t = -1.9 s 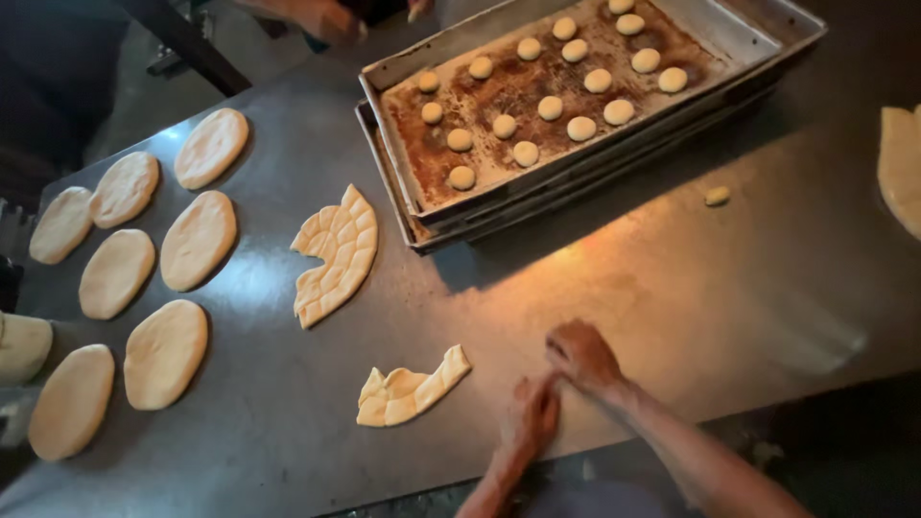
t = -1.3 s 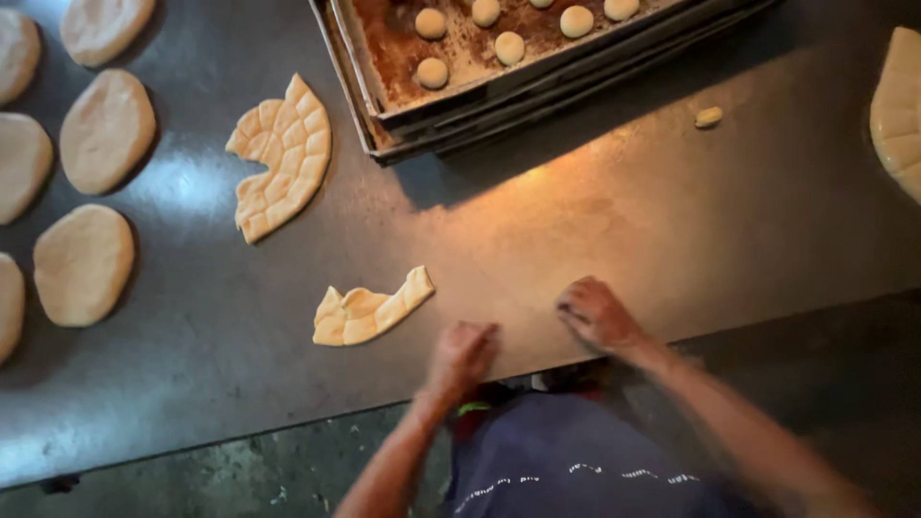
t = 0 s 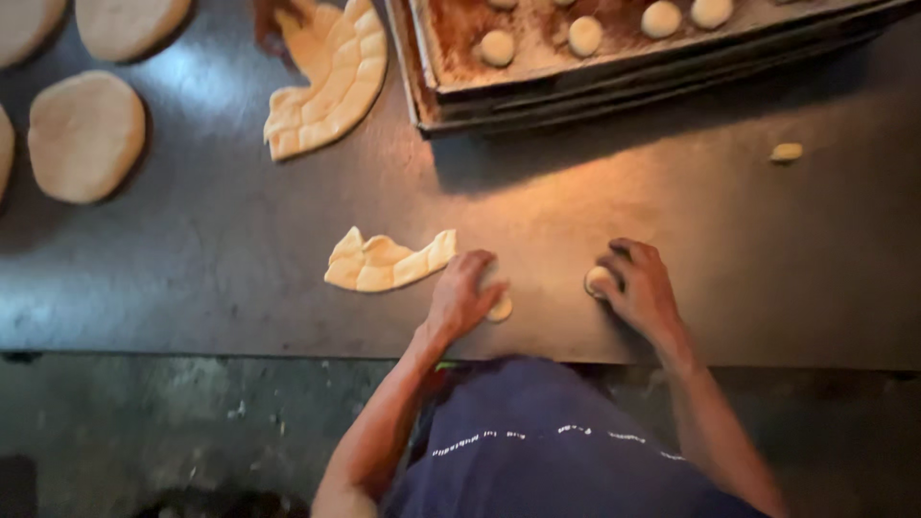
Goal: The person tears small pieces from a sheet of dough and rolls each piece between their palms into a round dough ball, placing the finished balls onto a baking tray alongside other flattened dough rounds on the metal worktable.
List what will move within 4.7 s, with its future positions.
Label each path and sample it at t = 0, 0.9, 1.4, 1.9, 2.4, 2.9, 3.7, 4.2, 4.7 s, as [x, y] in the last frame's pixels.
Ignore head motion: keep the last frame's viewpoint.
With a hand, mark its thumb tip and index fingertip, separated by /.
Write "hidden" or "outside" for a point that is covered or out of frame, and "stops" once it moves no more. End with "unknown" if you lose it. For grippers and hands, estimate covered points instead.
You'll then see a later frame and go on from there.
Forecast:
small dough ball: [498, 307] [505, 252] [499, 256] [489, 250] [492, 256] [499, 254] [503, 251] hidden hidden
small dough ball: [599, 281] [555, 222] [552, 218] [546, 215] [546, 220] [552, 218] [566, 199] hidden hidden
left hand: [500, 287]/[491, 262] [505, 254]/[505, 240] [501, 253]/[500, 242] [490, 247]/[490, 236] [492, 253]/[493, 242] [501, 253]/[500, 242] [510, 244]/[506, 232] unknown
right hand: [597, 270]/[604, 254] [556, 227]/[560, 216] [549, 214]/[558, 201] [536, 211]/[544, 198] [536, 219]/[544, 206] [543, 221]/[552, 209] [569, 190]/[572, 178] outside [486, 216]/[482, 197]

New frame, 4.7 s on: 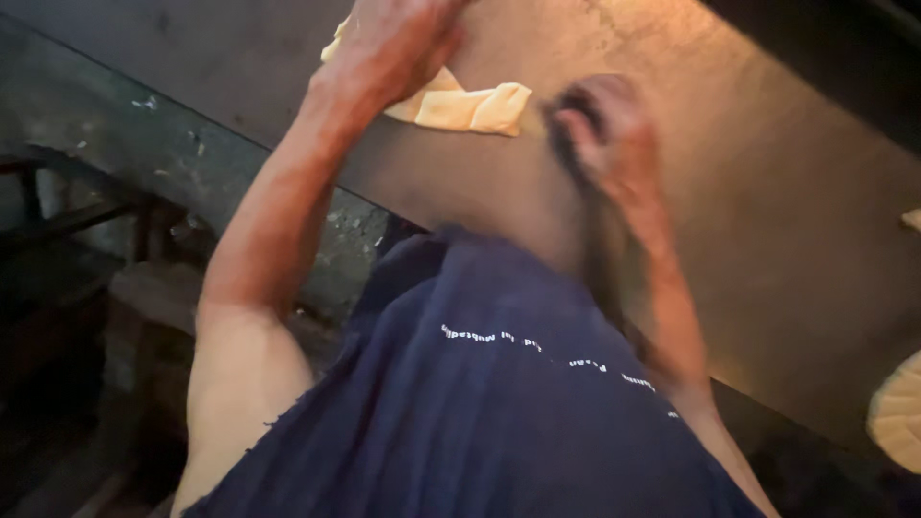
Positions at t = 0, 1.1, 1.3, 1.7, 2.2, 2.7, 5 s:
small dough piece: hidden [632, 194] [625, 194] [590, 204] [591, 260] hidden hidden
right hand: [566, 117]/[577, 92] [661, 200]/[695, 179] [632, 217]/[676, 184] [567, 193]/[593, 171] [597, 267]/[608, 256] [594, 182]/[606, 182] [571, 148]/[611, 108]

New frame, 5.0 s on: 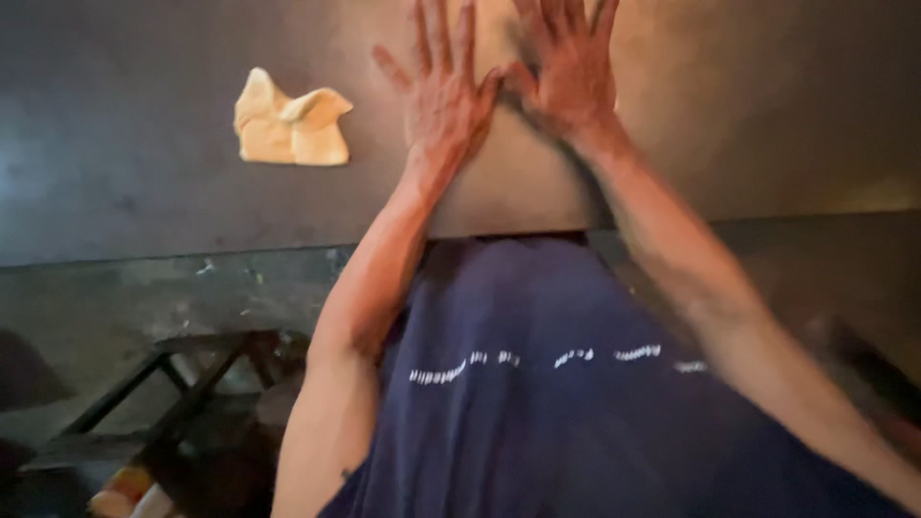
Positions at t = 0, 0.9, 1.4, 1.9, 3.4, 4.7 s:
short scored dough strip: [291, 124] [291, 124] [291, 124] [285, 101] hidden [491, 11]
small dough piece: hidden [465, 64] outside hidden hidden hidden
left hand: [500, 79]/[458, 11] [468, 66]/[456, 49] outside [301, 85]/[245, 79] [368, 67]/[343, 67] [412, 93]/[401, 82]

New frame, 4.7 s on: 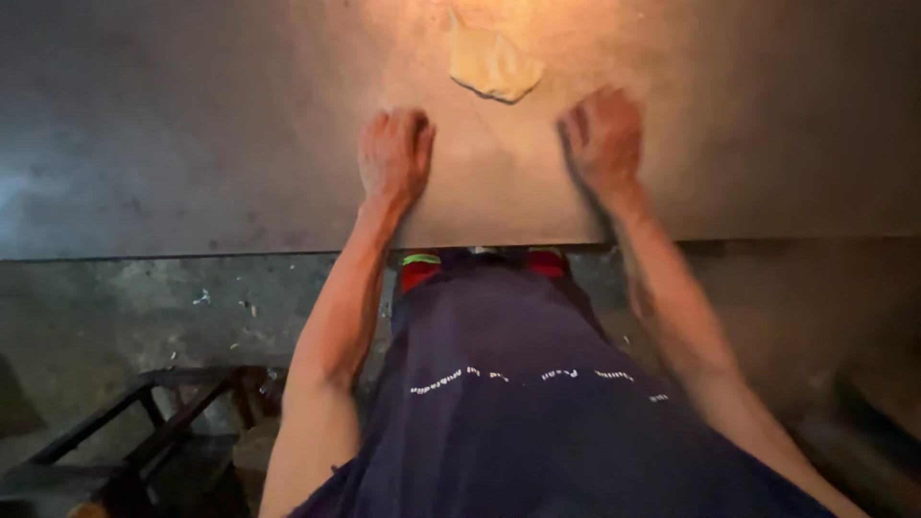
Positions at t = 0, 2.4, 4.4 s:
left hand: [424, 139]/[416, 129] [436, 117]/[390, 71] outside
right hand: [569, 133]/[587, 130] [587, 98]/[611, 55] [590, 77]/[604, 44]

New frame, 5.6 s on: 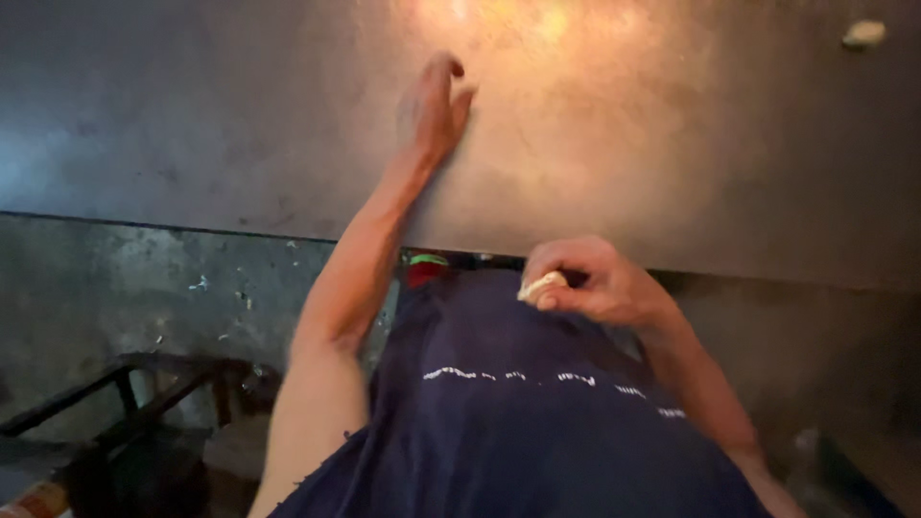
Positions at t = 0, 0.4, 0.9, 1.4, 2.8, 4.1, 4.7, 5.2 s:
left hand: [473, 96]/[460, 83] [483, 135]/[484, 113] [467, 149]/[472, 128] [457, 181]/[465, 156] [495, 102]/[466, 52] outside [469, 142]/[471, 102] [475, 145]/[476, 104]
right hand: [544, 298]/[542, 284] [563, 174]/[577, 168] [568, 159]/[582, 154] [565, 178]/[576, 173] unknown

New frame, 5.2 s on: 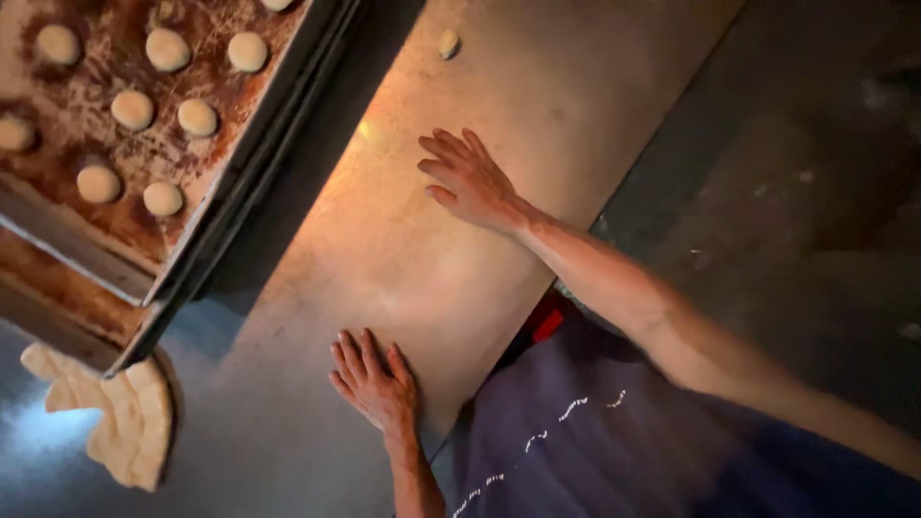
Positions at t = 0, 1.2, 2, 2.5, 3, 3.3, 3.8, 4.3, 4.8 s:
crescent-shaped scored dough sheet: [122, 414] [122, 414] [122, 414] [122, 414] [122, 414] [122, 414] [122, 414] [150, 408] outside
left hand: [392, 347]/[362, 331] outside unknown
right hand: [432, 193]/[423, 169] outside unknown

